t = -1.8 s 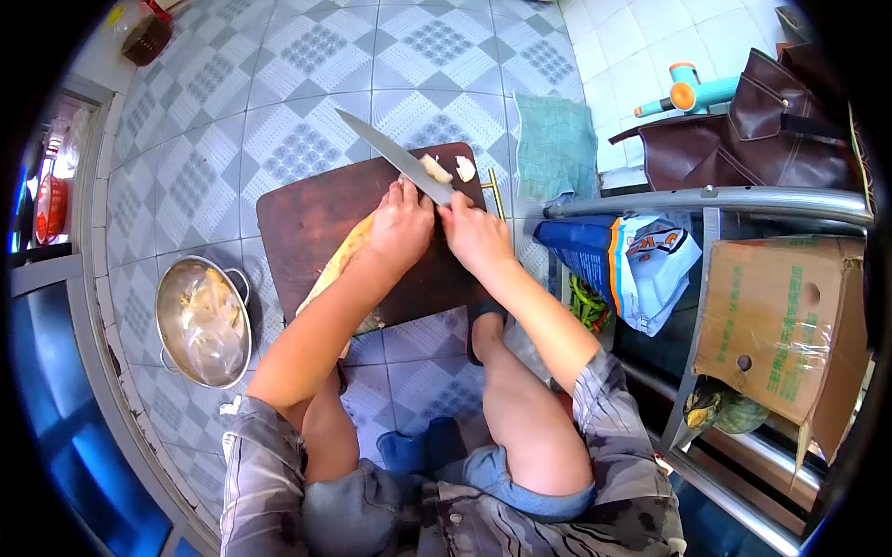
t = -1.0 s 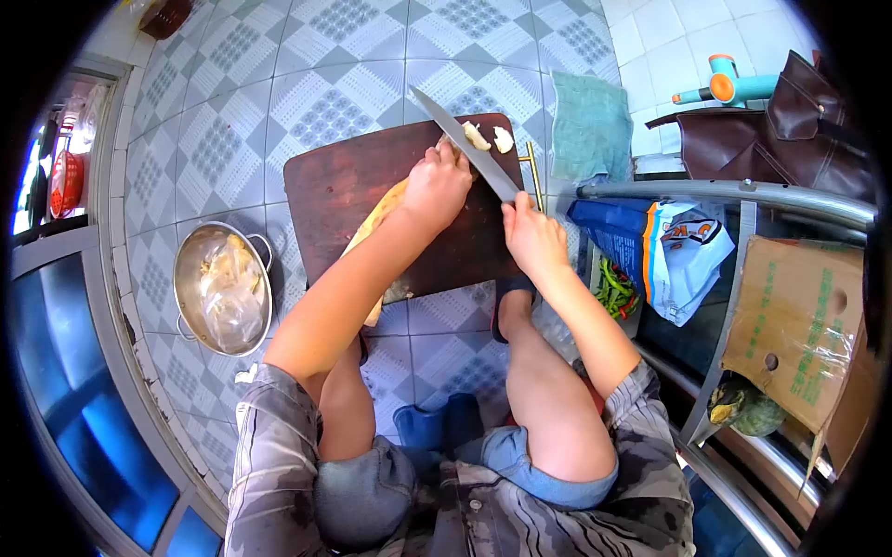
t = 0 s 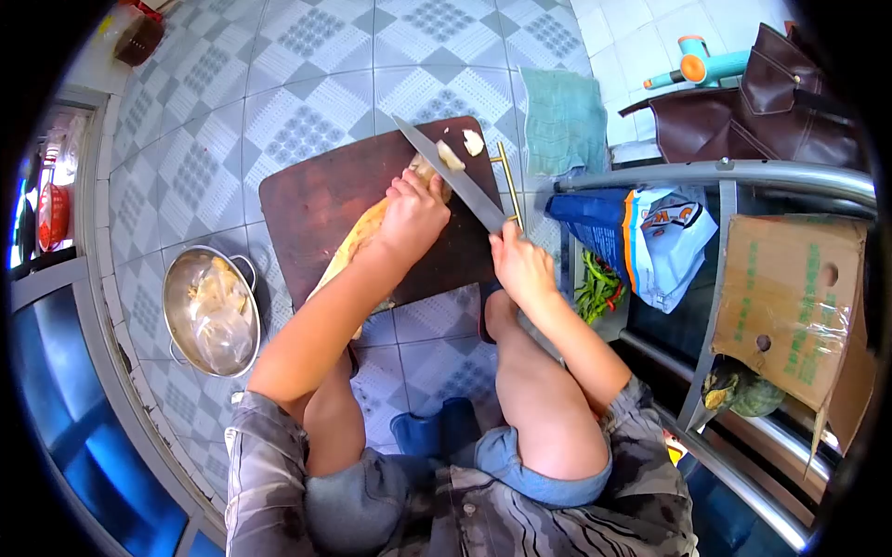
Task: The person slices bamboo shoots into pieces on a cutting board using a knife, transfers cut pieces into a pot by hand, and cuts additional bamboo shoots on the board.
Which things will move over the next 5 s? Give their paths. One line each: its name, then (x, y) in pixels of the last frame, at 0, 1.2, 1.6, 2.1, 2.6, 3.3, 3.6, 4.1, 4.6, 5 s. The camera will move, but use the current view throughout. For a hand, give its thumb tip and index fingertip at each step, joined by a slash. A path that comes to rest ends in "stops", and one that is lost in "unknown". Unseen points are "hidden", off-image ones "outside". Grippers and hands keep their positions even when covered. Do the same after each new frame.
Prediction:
large kitchen knife: (463, 185) (421, 138) (462, 170) (441, 183) (453, 188) (456, 183) (458, 182) (429, 184) (427, 187) (394, 161)
long yellow bamboo shoot: (360, 234) (363, 231) (366, 228) (363, 232) (363, 232) (360, 234) (360, 232) (340, 251) (347, 254) (349, 256)
left hand: (421, 200)/(427, 174) (417, 198)/(428, 171) (423, 199)/(428, 171) (426, 204)/(418, 176) (424, 201)/(421, 179) (421, 190)/(424, 165) (413, 201)/(404, 166) (396, 221)/(393, 175) (402, 229)/(401, 180) (402, 237)/(401, 181)
right hand: (492, 240)/(513, 237) (443, 177)/(463, 176) (485, 204)/(495, 210) (471, 233)/(495, 227) (476, 230)/(501, 222) (489, 234)/(509, 232) (492, 232)/(511, 230) (469, 225)/(488, 215) (463, 229)/(485, 220) (427, 199)/(452, 191)

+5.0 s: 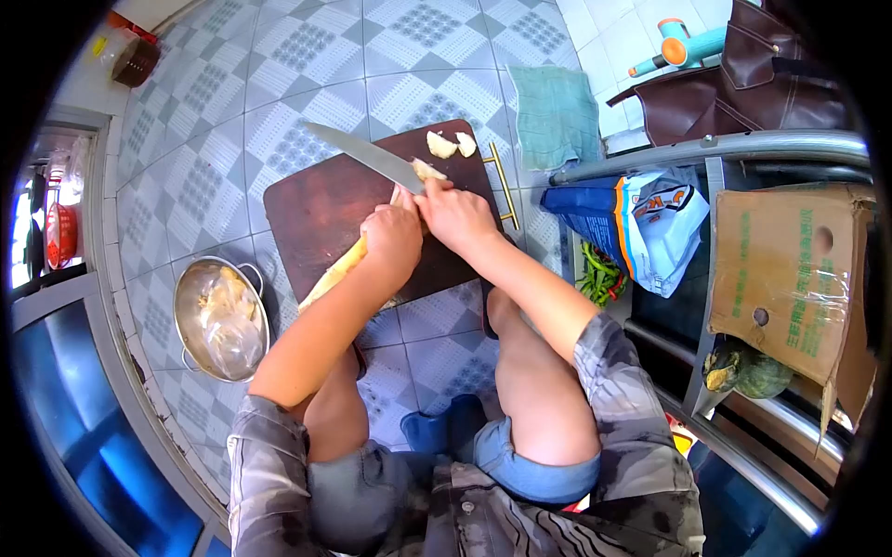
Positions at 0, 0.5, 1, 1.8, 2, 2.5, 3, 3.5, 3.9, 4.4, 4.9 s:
large kitchen knife: (387, 164) (396, 167) (391, 164) (408, 192) (405, 190) (416, 195) (425, 199) (419, 193) (384, 173) (414, 189) (434, 186)
left hand: (400, 237)/(396, 183) (402, 239)/(391, 179) (402, 234)/(388, 182) (402, 219)/(387, 204) (397, 221)/(385, 207) stops
right hand: (421, 199)/(445, 189) (435, 205)/(456, 194) (426, 203)/(449, 195) (441, 230)/(462, 221) (447, 230)/(467, 220) (462, 234)/(483, 224) (471, 240)/(491, 228) (465, 234)/(482, 224) (425, 210)/(448, 202) (455, 231)/(475, 222) (469, 224)/(483, 229)

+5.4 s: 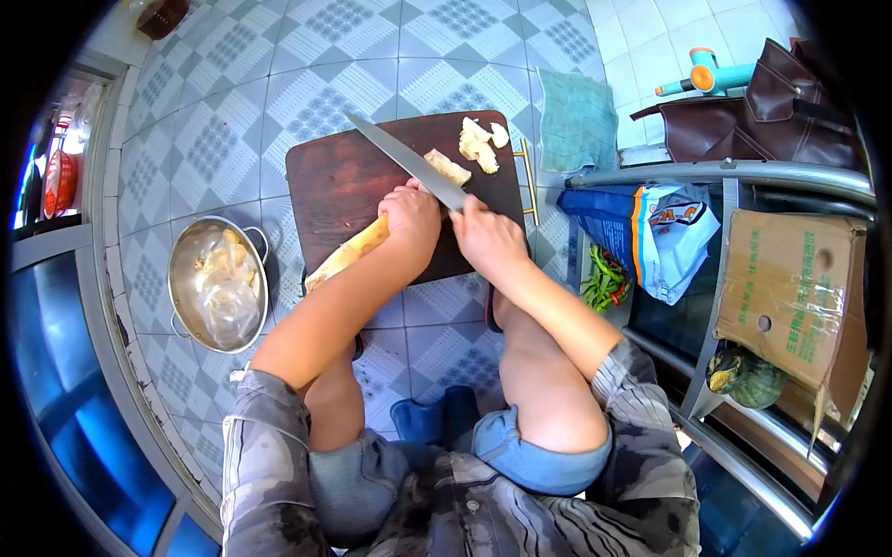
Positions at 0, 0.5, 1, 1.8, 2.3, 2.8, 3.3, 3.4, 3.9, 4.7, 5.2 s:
large kitchen knife: (424, 171) (439, 183) (441, 181) (450, 188) (426, 164) (416, 155) (453, 180) (453, 175) (521, 151) (527, 160) (539, 167)
long yellow bamboo shoot: (365, 241) (367, 241) (368, 241) (362, 241) (363, 237) (364, 235) (356, 235) (346, 227) (348, 225) (390, 224) (379, 185)
left hand: (417, 208)/(403, 188) (417, 215)/(405, 189) (419, 216)/(406, 190) (414, 220)/(404, 193) (417, 221)/(403, 187) (421, 225)/(408, 190) (415, 226)/(400, 188) (410, 220)/(395, 183) (369, 204)/(361, 177) (432, 161)/(448, 122) (466, 173)/(518, 150)
right hand: (456, 214)/(478, 212) (474, 230)/(497, 224) (475, 222)/(499, 213) (492, 235)/(512, 228) (462, 208)/(484, 201) (457, 200)/(478, 192) (499, 225)/(517, 221) (495, 215)/(509, 218) (545, 202)/(533, 225) (541, 219)/(526, 240) (551, 225)/(534, 244)

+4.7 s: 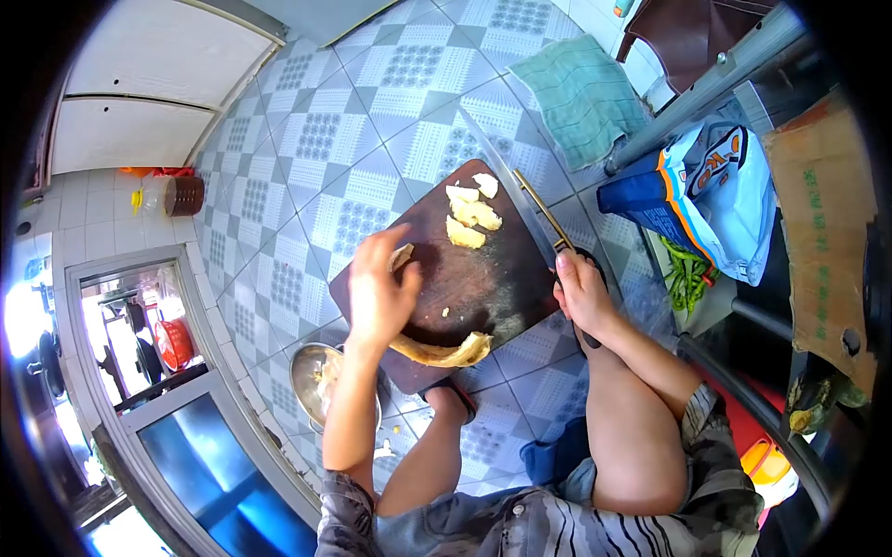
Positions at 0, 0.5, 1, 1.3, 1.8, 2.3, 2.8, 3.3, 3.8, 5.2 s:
large kitchen knife: (519, 198) (534, 198) (529, 200) (531, 199) (526, 206) (535, 227) (511, 222) (510, 223) (512, 219) (495, 236)
long yellow bamboo shoot: (399, 343) (375, 315) (375, 315) (375, 315) (375, 315) (375, 315) (375, 315) (375, 315) (375, 315) (316, 346)
handful of cut bamboo shoot pieces: (471, 212) (480, 201) (471, 224) (467, 210) (483, 195) (383, 318) (352, 421) hidden hidden hidden
clear plastic bag: (328, 386) (328, 386) (328, 386) (328, 386) (328, 386) (328, 386) (328, 386) (328, 399) (300, 406) (308, 398)
left hand: (410, 270)/(401, 229) (466, 245)/(502, 194) (466, 248)/(472, 226) (476, 227)/(467, 214) (496, 202)/(475, 196) (393, 323)/(376, 315) (349, 418)/(353, 418) (331, 393)/(331, 397) (282, 432)/(284, 420) (314, 306)/(316, 307)
right hand: (560, 256)/(559, 281) (573, 258)/(569, 282) (569, 260)/(566, 283) (571, 261)/(568, 284) (566, 266)/(567, 286) (568, 269)/(550, 267) (554, 276)/(549, 290) (552, 276)/(544, 283) (553, 278)/(548, 290) (542, 298)/(541, 301)

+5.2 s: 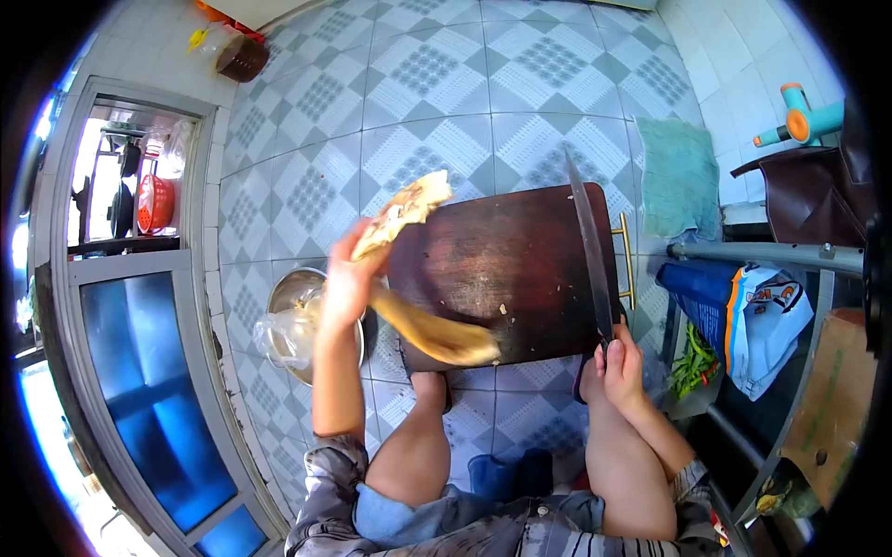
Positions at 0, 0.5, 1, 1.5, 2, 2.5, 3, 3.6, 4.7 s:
large kitchen knife: (594, 265) (597, 261) (569, 246) (572, 233) (561, 241) (566, 244) (572, 246) (570, 246) (585, 250)
long yellow bamboo shoot: (379, 290) (447, 283) (466, 292) (476, 287) (471, 291) (485, 296) (477, 282) (477, 288) (486, 287)
left hand: (389, 242)/(384, 242) (517, 251)/(496, 232) (543, 275)/(543, 228) (544, 266)/(543, 226) (549, 277)/(522, 230) (568, 267)/(542, 231) stops
right hand: (614, 339)/(602, 340) (616, 331)/(604, 340) (603, 306)/(614, 299) (602, 288)/(619, 283) (599, 296)/(612, 294) (600, 302)/(613, 301) (607, 306)/(620, 303) (594, 303)/(615, 288) (612, 301)/(632, 288)

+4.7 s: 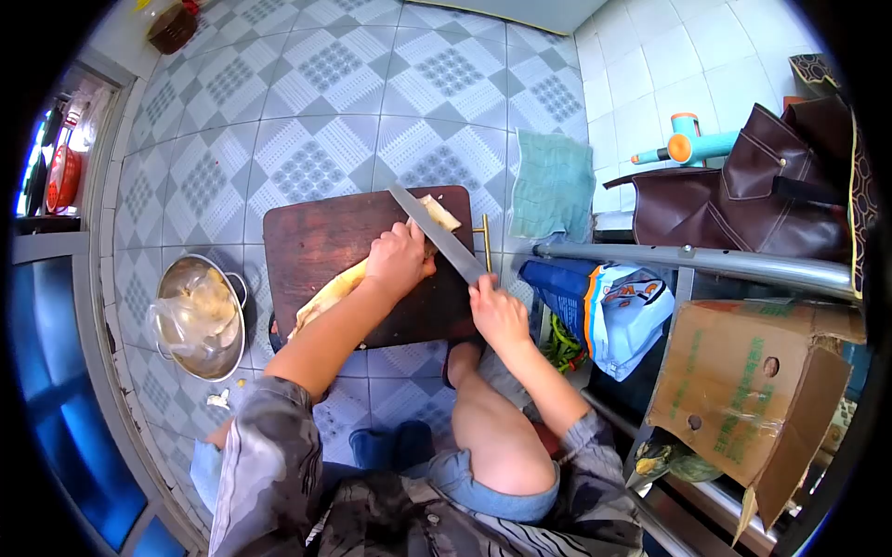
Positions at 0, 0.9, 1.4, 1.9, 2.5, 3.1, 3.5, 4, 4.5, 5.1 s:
large kitchen knife: (447, 245) (414, 218) (408, 213) (394, 208) (386, 203) (381, 200) (420, 234) (436, 240) (403, 238) (394, 221)
long yellow bamboo shoot: (355, 276) (358, 275) (351, 272) (346, 278) (340, 280) (340, 285) (345, 285) (347, 269) (339, 277) (344, 277)
left hand: (428, 261)/(410, 227) (403, 245)/(392, 232) (397, 243)/(388, 228) (394, 249)/(383, 236) (388, 262)/(379, 239) (394, 265)/(389, 241) (393, 269)/(380, 240) (390, 248)/(381, 230) (392, 251)/(379, 231) (389, 253)/(379, 238)
right hand: (471, 290)/(491, 280) (445, 261)/(464, 256) (438, 256)/(461, 248) (426, 248)/(447, 244) (416, 245)/(439, 241) (408, 240)/(425, 238) (451, 278)/(470, 274) (460, 281)/(473, 287) (428, 284)/(447, 288) (423, 270)/(441, 270)

